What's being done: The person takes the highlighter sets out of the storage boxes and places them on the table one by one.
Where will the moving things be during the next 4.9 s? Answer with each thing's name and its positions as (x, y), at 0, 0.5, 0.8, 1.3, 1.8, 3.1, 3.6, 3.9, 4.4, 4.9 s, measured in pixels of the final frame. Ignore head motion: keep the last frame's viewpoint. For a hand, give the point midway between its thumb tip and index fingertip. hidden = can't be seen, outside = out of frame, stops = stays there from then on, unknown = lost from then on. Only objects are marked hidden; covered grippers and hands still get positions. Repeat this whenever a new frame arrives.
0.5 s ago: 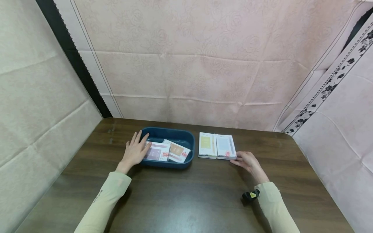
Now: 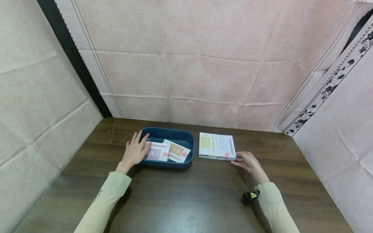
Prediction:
right hand: (234, 153) (235, 154) (235, 153) (233, 150) (219, 148) (189, 146) (183, 144) (180, 143) (177, 143) (174, 143)

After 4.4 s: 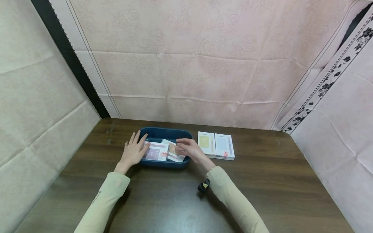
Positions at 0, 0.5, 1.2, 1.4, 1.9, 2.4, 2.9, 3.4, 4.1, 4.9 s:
purple highlighter set box: (155, 151) (155, 151) (155, 151) (155, 151) (155, 151) (156, 151) (159, 149) (162, 146) (168, 144) (175, 144)
right hand: (176, 142) (172, 143) (166, 144) (165, 145) (166, 145) (168, 144) (171, 143) (176, 140) (183, 139) (189, 142)

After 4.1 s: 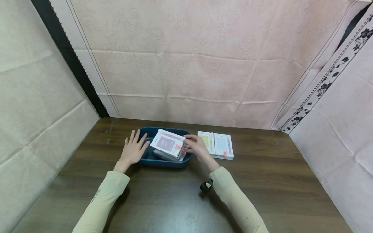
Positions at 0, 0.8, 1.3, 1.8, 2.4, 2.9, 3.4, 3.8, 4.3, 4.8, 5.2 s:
purple highlighter set box: (168, 143) (174, 143) (179, 146) (184, 148) (190, 149) (199, 148) (209, 146) (214, 144) (224, 142) (232, 142) (238, 142)
right hand: (182, 138) (189, 141) (193, 144) (197, 147) (203, 149) (213, 149) (222, 149) (228, 149) (236, 148) (243, 149) (248, 150)

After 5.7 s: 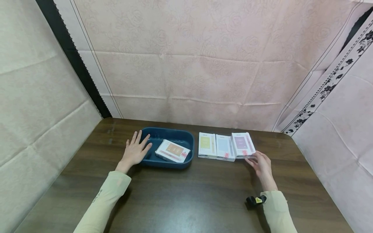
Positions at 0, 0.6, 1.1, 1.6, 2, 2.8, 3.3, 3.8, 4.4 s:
right hand: (252, 151) (252, 154) (253, 157) (252, 156) (253, 157) (252, 154) (247, 150) (230, 145) (209, 144)

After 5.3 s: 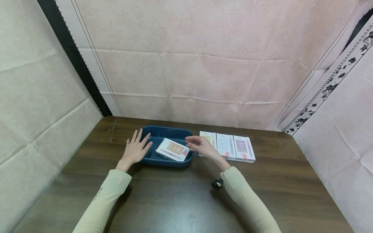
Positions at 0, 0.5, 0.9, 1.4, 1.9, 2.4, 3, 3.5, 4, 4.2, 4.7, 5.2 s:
right hand: (185, 142) (180, 138) (177, 137) (175, 137) (173, 138) (171, 139) (170, 141) (173, 140) (175, 143) (176, 146) stops

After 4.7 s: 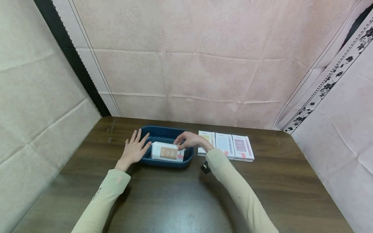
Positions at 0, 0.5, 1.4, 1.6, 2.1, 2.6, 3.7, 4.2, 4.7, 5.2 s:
orange highlighter set box: (168, 151) (169, 150) (170, 145) (171, 143) (173, 141) (179, 139) (197, 143) (208, 146) (220, 146) (231, 146)
right hand: (175, 147) (176, 145) (179, 140) (180, 139) (183, 137) (189, 137) (209, 143) (220, 147) (232, 148) (243, 149)

